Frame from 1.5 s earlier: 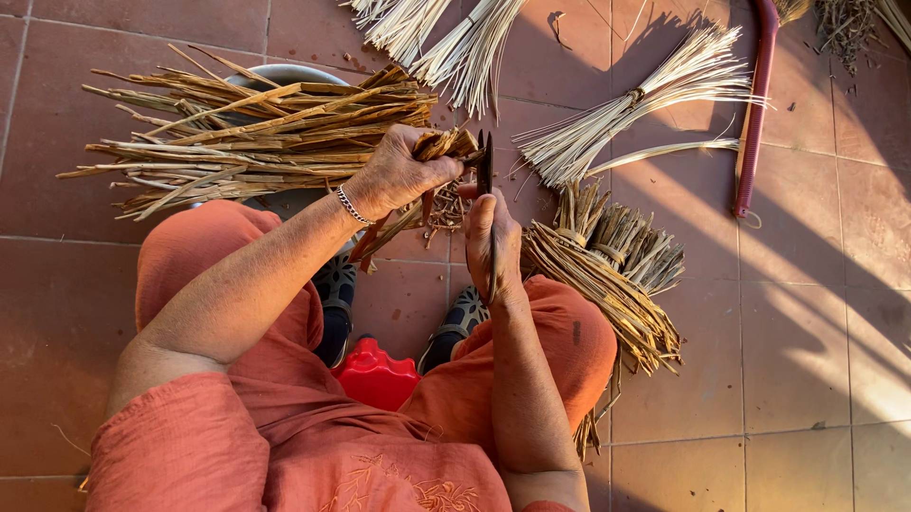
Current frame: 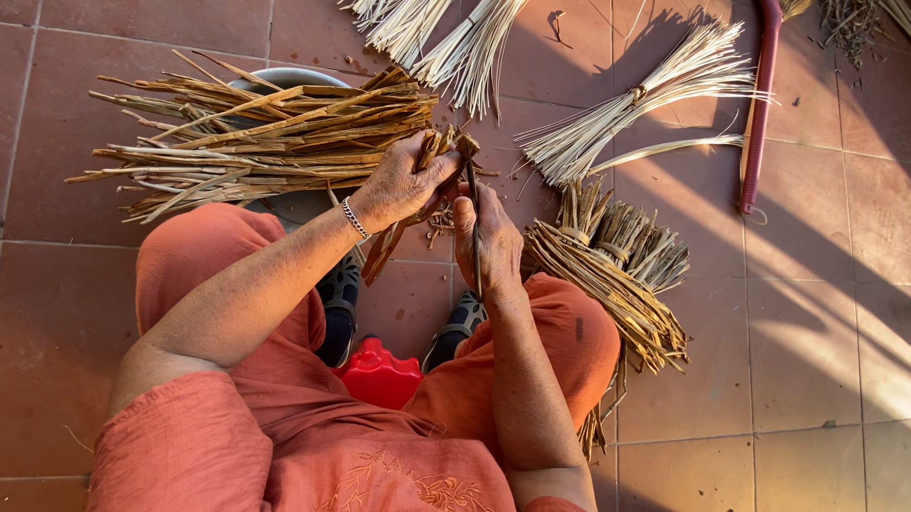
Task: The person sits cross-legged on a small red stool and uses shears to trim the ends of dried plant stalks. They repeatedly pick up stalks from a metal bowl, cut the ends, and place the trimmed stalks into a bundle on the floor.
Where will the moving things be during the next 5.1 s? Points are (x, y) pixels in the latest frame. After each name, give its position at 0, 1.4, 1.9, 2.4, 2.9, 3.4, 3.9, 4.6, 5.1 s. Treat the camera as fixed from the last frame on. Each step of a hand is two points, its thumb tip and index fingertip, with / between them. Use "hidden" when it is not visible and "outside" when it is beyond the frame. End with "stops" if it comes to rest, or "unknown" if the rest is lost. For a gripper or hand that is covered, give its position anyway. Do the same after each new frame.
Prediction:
black metal shears: (474, 206) (514, 196) (510, 187) (527, 196) (470, 205) (451, 218) (448, 218) (481, 205) (500, 199)
thick bunch of dried stalks: (416, 188) hidden (245, 152) (299, 178) (381, 194) (386, 219) (386, 221) (378, 224) (251, 123)
right hand: (462, 200)/(468, 187) (534, 187)/(493, 191) (522, 180)/(490, 188) (534, 186)/(502, 195) (468, 194)/(451, 204) (440, 212)/(440, 216) (439, 215)/(438, 227) (495, 198)/(459, 217) (520, 188)/(480, 201)

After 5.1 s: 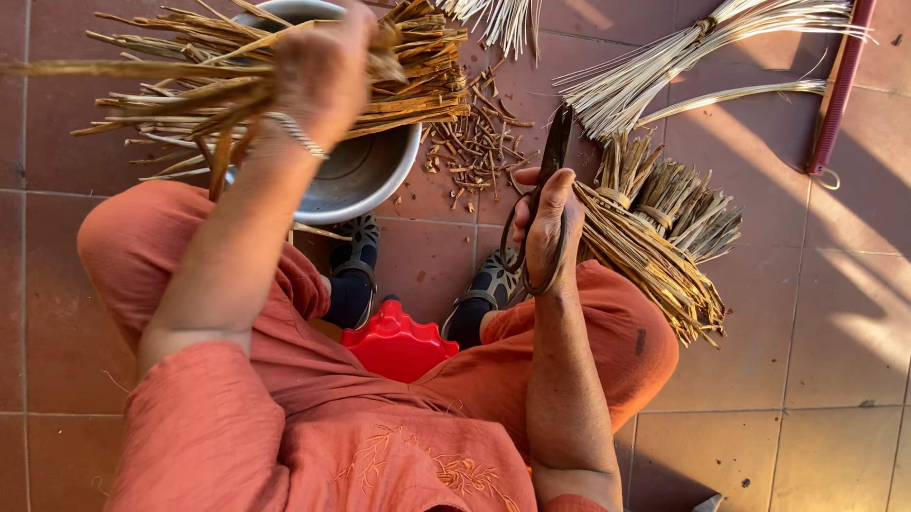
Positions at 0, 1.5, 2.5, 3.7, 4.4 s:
black metal shears: (545, 185) (494, 189) (500, 185) (542, 188) (493, 193)
thick bunch of dried stalks: (263, 88) (419, 178) (433, 194) (324, 143) (425, 182)
left hand: (353, 31)/(364, 31) (473, 157)/(472, 151) (478, 169)/(476, 168) (425, 135)/(427, 126) (473, 153)/(472, 152)
right hand: (571, 177)/(520, 183) (485, 188)/(481, 195) (511, 184)/(483, 196) (557, 178)/(515, 182) (482, 186)/(479, 191)

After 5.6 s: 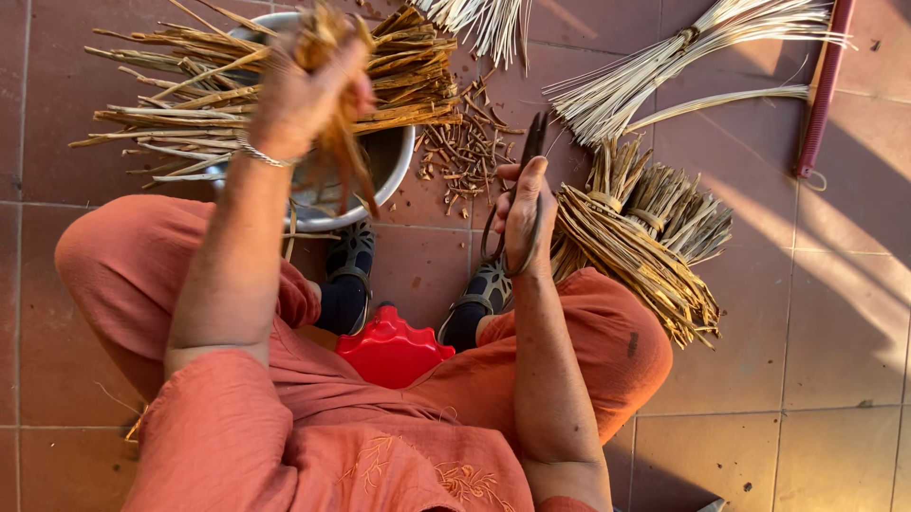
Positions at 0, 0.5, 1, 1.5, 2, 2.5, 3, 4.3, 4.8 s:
black metal shears: (525, 182) (526, 179) (519, 183) (477, 187) (475, 190) (481, 184) (508, 174) (474, 171) (456, 173)
thick bunch of dried stalks: (335, 107) (302, 135) (327, 126) (415, 179) (417, 182) (417, 181) (214, 43) (347, 97) (377, 153)
left hand: (362, 46)/(365, 61) (406, 116)/(401, 106) (424, 112)/(412, 94) (460, 148)/(460, 138) (459, 149)/(458, 138) (461, 154)/(461, 143) outside (402, 58)/(397, 32) (435, 135)/(430, 110)
right hand: (542, 166)/(501, 178) (506, 167)/(503, 167) (503, 170)/(499, 171) (465, 178)/(470, 188) (464, 184)/(474, 193) (478, 180)/(473, 193) (509, 169)/(486, 182) (476, 158)/(452, 170) (452, 168)/(437, 161)

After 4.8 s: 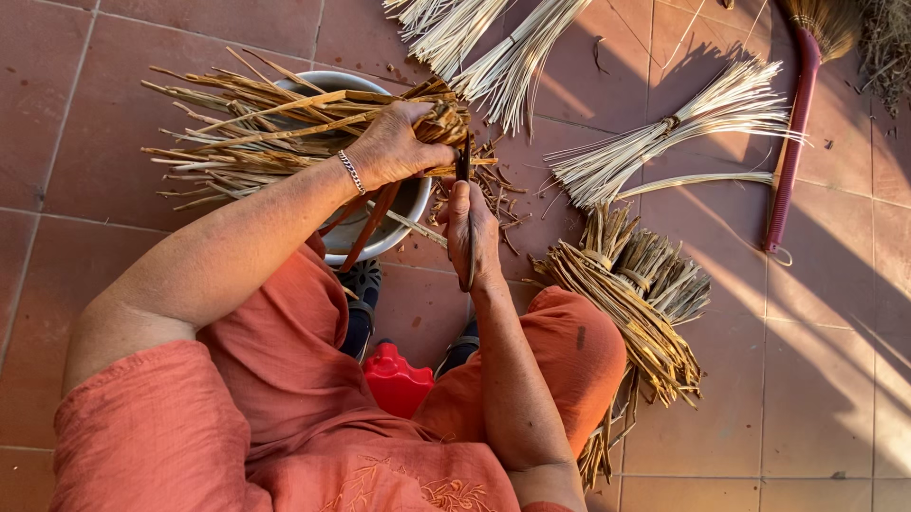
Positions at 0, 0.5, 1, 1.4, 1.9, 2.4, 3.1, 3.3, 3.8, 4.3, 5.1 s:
black metal shears: (464, 192) (467, 188) (465, 191) (466, 190) (487, 193) (556, 204) (558, 200) (521, 207) (493, 208) (491, 204) (561, 220)
thick bunch of dried stalks: (399, 171) (390, 163) (390, 169) (399, 172) (409, 194) (452, 132) (402, 162) (466, 137) (473, 144) (472, 138) (519, 129)
left hand: (450, 159)/(446, 140) (457, 148)/(453, 147) (457, 150)/(455, 147) (458, 155)/(456, 147) (453, 179)/(455, 175) (446, 173)/(440, 149) (442, 208)/(437, 193) (463, 166)/(453, 159) (489, 166)/(482, 156) (488, 164)/(480, 170) (496, 142)/(491, 143)
right hand: (462, 184)/(448, 184) (466, 183)/(448, 186) (462, 188)/(447, 191) (467, 187)/(445, 196) (510, 182)/(465, 192) (592, 193)/(535, 192) (582, 191)/(534, 195) (528, 193)/(499, 202) (488, 199)/(477, 202) (484, 202)/(481, 211) (558, 200)/(537, 202)

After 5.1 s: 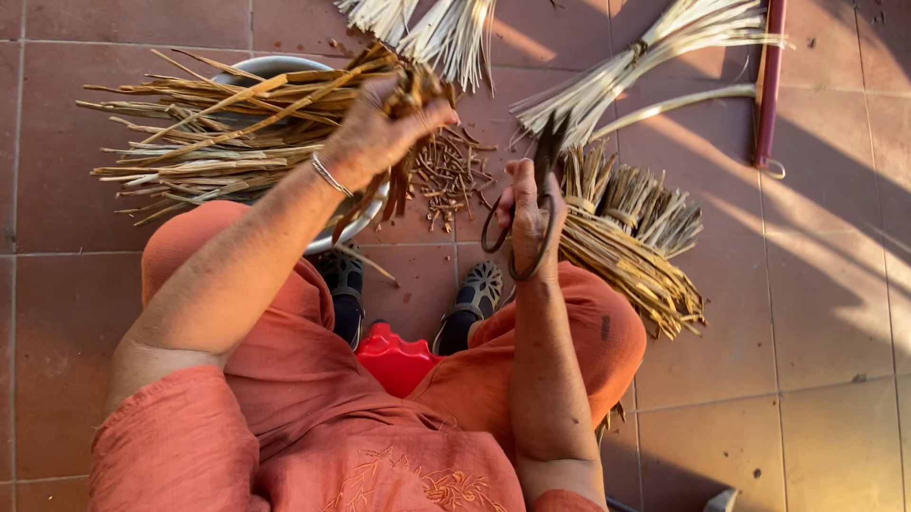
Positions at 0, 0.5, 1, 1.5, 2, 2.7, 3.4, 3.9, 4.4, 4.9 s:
black metal shears: (537, 185) (483, 196) (566, 171) (808, 323) (846, 400) (767, 319) (565, 221) (546, 210) (471, 220) (455, 220)
thick bunch of dried stalks: (399, 142) (553, 133) (681, 185) (703, 148) (692, 240) (609, 249) (623, 269) stops
thin bunch of dried stalks: hidden hidden hidden hidden hidden hidden hidden (359, 150) (389, 198) (393, 210)
left hand: (451, 114)/(447, 115) (516, 111)/(509, 102) (566, 117)/(561, 117) (714, 101)/(702, 115) (620, 175)/(618, 193) (533, 226)/(526, 226) (408, 142)/(411, 136) (458, 136)/(458, 131) (438, 178)/(444, 175) (432, 174)/(436, 176)
right hand: (529, 165)/(509, 169) (435, 199)/(487, 148) (523, 179)/(566, 148) (849, 338)/(811, 294) (903, 428)/(849, 377) (804, 316)/(756, 292) (536, 216)/(550, 198) (527, 208)/(542, 197) (459, 213)/(456, 200) (446, 219)/(447, 212)

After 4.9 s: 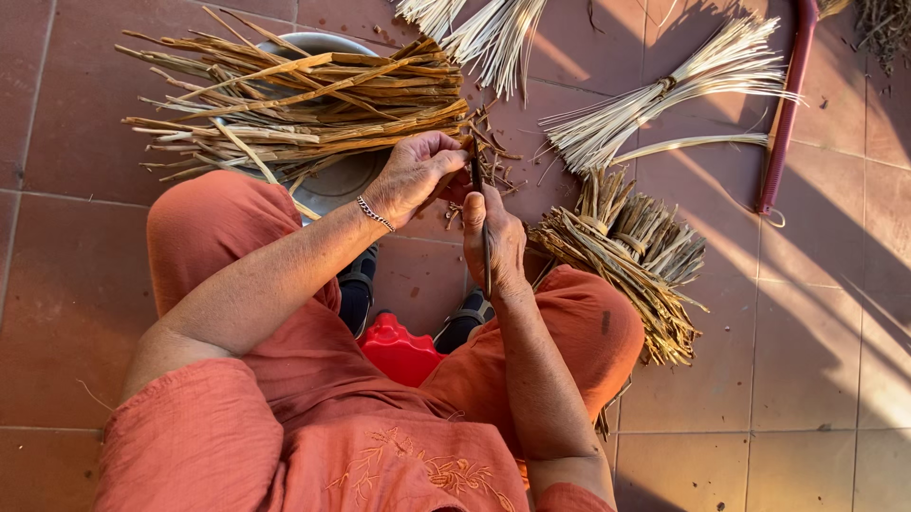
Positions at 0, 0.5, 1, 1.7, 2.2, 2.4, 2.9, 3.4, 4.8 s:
black metal shears: (478, 199) (474, 193) (526, 184) (507, 189) (483, 192) (483, 189) (480, 189) (517, 179) (487, 188)
thin bunch of dried stalks: (420, 182) (415, 185) (362, 130) (373, 131) (413, 180) (414, 186) (413, 192) (337, 119) (415, 185)
left hand: (462, 153)/(465, 156) (459, 157)/(461, 161) (409, 116)/(401, 107) (446, 100)/(439, 92) (469, 150)/(461, 155) (470, 148)/(464, 154) (468, 156)/(464, 160) (381, 51)/(368, 58) (474, 151)/(470, 153)
right hand: (473, 194)/(470, 192) (467, 190)/(465, 190) (532, 170)/(502, 175) (504, 172)/(490, 179) (480, 181)/(463, 187) (482, 183)/(464, 192) (484, 179)/(464, 191) (516, 165)/(493, 171) (490, 186)/(468, 188)

